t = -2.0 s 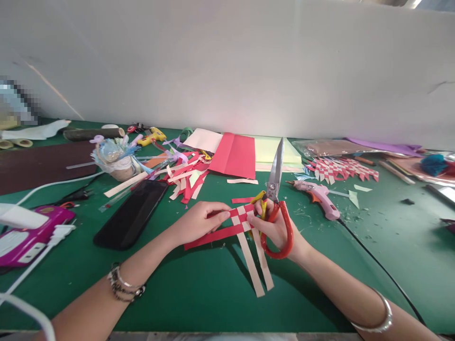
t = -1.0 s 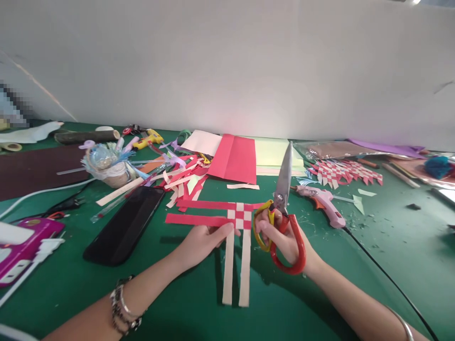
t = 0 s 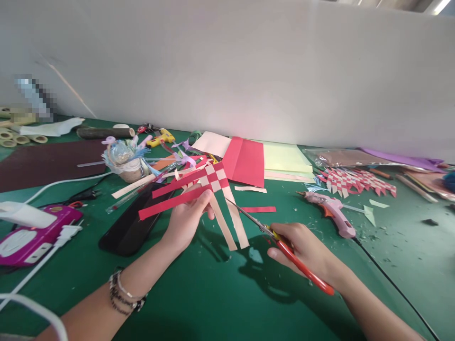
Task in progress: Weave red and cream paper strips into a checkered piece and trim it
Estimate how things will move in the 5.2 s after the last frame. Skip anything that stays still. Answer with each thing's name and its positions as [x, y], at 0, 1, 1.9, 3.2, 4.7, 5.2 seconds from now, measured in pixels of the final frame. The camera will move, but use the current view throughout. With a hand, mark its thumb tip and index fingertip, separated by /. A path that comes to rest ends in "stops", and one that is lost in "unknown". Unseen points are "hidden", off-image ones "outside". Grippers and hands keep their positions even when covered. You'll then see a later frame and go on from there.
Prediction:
red and cream woven paper piece: [216, 177] [218, 179] [216, 175] [219, 178] [263, 226] [226, 184]
scissors with red and yellow handles: [270, 233] [272, 232] [269, 234] [267, 238] [297, 207] [279, 221]
left hand: [211, 190]/[213, 196] [211, 192]/[213, 202] [208, 189]/[207, 203] [210, 192]/[211, 207] [253, 232]/[249, 250] [222, 197]/[224, 206]
right hand: [264, 252]/[287, 248] [265, 252]/[291, 249] [264, 262]/[288, 248] [265, 261]/[292, 254] [268, 224]/[274, 227] [271, 237]/[287, 240]

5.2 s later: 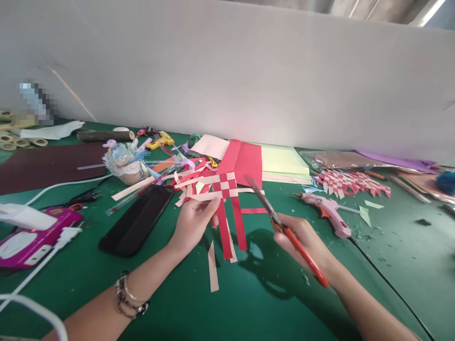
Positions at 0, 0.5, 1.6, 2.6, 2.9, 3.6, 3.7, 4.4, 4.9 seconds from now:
red and cream woven paper piece: [225, 186] [217, 177] [214, 176] [220, 180] [219, 179] [220, 180] [220, 180] [210, 174] [212, 174]
scissors with red and yellow handles: [276, 221] [270, 228] [272, 227] [270, 230] [270, 229] [271, 228] [272, 229] [267, 226] [266, 230]
left hand: [221, 198]/[223, 207] [211, 193]/[211, 204] [210, 193]/[210, 200] [215, 196]/[217, 200] [215, 197]/[218, 200] [217, 197]/[220, 199] [217, 198]/[220, 199] [210, 191]/[210, 195] [213, 193]/[213, 193]
right hand: [268, 236]/[284, 239] [262, 244]/[286, 243] [262, 245]/[286, 242] [262, 246]/[287, 244] [262, 246]/[286, 245] [264, 247]/[289, 246] [264, 247]/[290, 246] [262, 252]/[280, 243] [262, 259]/[284, 246]

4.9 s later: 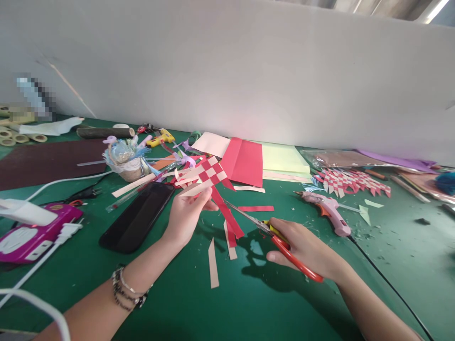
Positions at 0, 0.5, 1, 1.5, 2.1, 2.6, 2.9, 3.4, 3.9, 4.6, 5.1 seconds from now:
red and cream woven paper piece: [213, 171] [215, 171] [218, 170] [218, 171] [218, 171] [220, 172] [220, 174] [221, 175] [213, 169] [244, 198] [266, 209]
scissors with red and yellow handles: [266, 227] [266, 230] [269, 230] [269, 230] [269, 229] [269, 231] [270, 230] [272, 231] [271, 229] [270, 240] [270, 240]
left hand: [213, 190]/[214, 191] [210, 186]/[213, 198] [203, 180]/[219, 182] [202, 180]/[219, 182] [203, 181]/[218, 180] [207, 183]/[222, 183] [207, 183]/[221, 183] [207, 184]/[222, 181] [201, 179]/[214, 182] [226, 201]/[225, 220] [240, 220]/[239, 232]
right hand: [262, 256]/[284, 244] [263, 258]/[284, 247] [270, 255]/[284, 247] [269, 254]/[289, 248] [270, 259]/[284, 246] [267, 249]/[286, 247] [267, 249]/[289, 247] [268, 249]/[292, 247] [268, 245]/[292, 247] [268, 215]/[263, 201] [276, 200]/[277, 217]

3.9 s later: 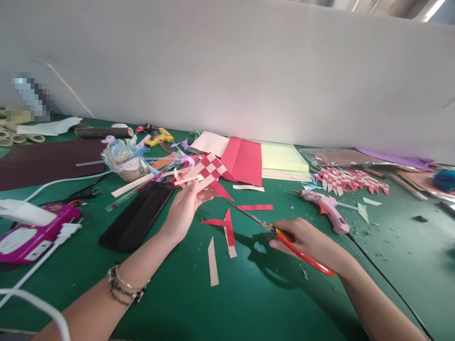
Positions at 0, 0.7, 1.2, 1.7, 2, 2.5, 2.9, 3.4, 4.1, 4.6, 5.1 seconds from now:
red and cream woven paper piece: [212, 169] [243, 197] [264, 207] [261, 223] [260, 218] [257, 211] [253, 210] [240, 211] [246, 202] [242, 207] [245, 216]
scissors with red and yellow handles: [270, 227] [264, 234] stops
left hand: [200, 179]/[213, 181] [225, 200]/[224, 219] [239, 219]/[238, 231] [259, 228]/[256, 207] [260, 210]/[255, 221] [254, 202]/[246, 215] [261, 227]/[245, 231] [259, 222]/[252, 229] [252, 221]/[245, 220] [250, 220]/[236, 227] [246, 219]/[243, 248]
right hand: [267, 244]/[291, 245] [267, 214]/[262, 200] [274, 198]/[276, 215] [275, 219]/[261, 202] [272, 227]/[262, 209] [272, 226]/[280, 246] [271, 224]/[271, 239] [261, 224]/[262, 236] [267, 208]/[269, 219] [261, 223]/[262, 230] [261, 212]/[253, 197]

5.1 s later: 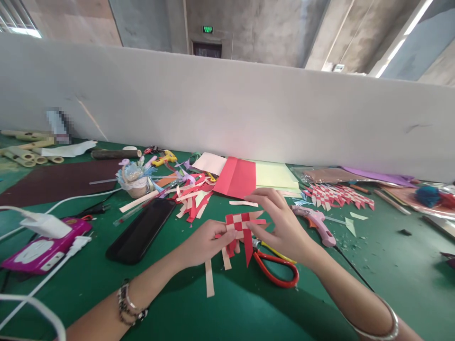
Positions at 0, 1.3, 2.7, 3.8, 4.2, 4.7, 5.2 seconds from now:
red and cream woven paper piece: [238, 226] [244, 188] [244, 188] [234, 218] [227, 228] [229, 235] [228, 238]
cream paper offcut: [226, 257] [226, 257] [206, 223] hidden hidden hidden hidden
cream paper offcut: [209, 277] [210, 278] [201, 226] hidden hidden hidden hidden
red paper offcut: [230, 249] [230, 249] [208, 217] hidden hidden hidden hidden
short red paper strip: [255, 222] [245, 222] hidden hidden hidden hidden hidden
left hand: [239, 229]/[237, 255] [220, 261]/[219, 237] [201, 208]/[203, 204] [224, 227]/[223, 210] [225, 223]/[220, 206] [229, 232]/[226, 212] [227, 234]/[227, 240]
right hand: [251, 222]/[244, 209] [248, 225]/[236, 204] [204, 188]/[205, 187] [241, 212]/[237, 195] [237, 227]/[235, 215] [240, 233]/[239, 233] [240, 237]/[237, 232]

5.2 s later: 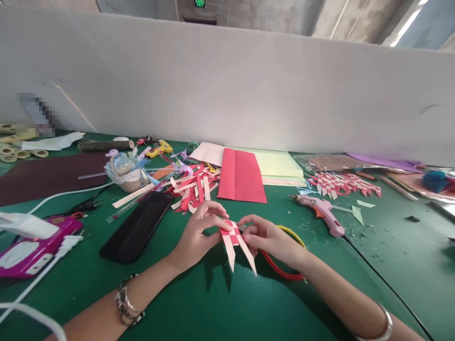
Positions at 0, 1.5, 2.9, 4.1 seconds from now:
red and cream woven paper piece: [231, 234] [220, 194] [218, 189] [223, 194]
scissors with red and yellow handles: [262, 242] [259, 236] [274, 235] [276, 236]
left hand: [229, 229]/[230, 235] [217, 208]/[223, 216] [212, 205]/[214, 220] [217, 209]/[223, 215]
right hand: [244, 232]/[240, 226] [281, 248]/[275, 242] [284, 258]/[291, 251] [280, 260]/[296, 252]

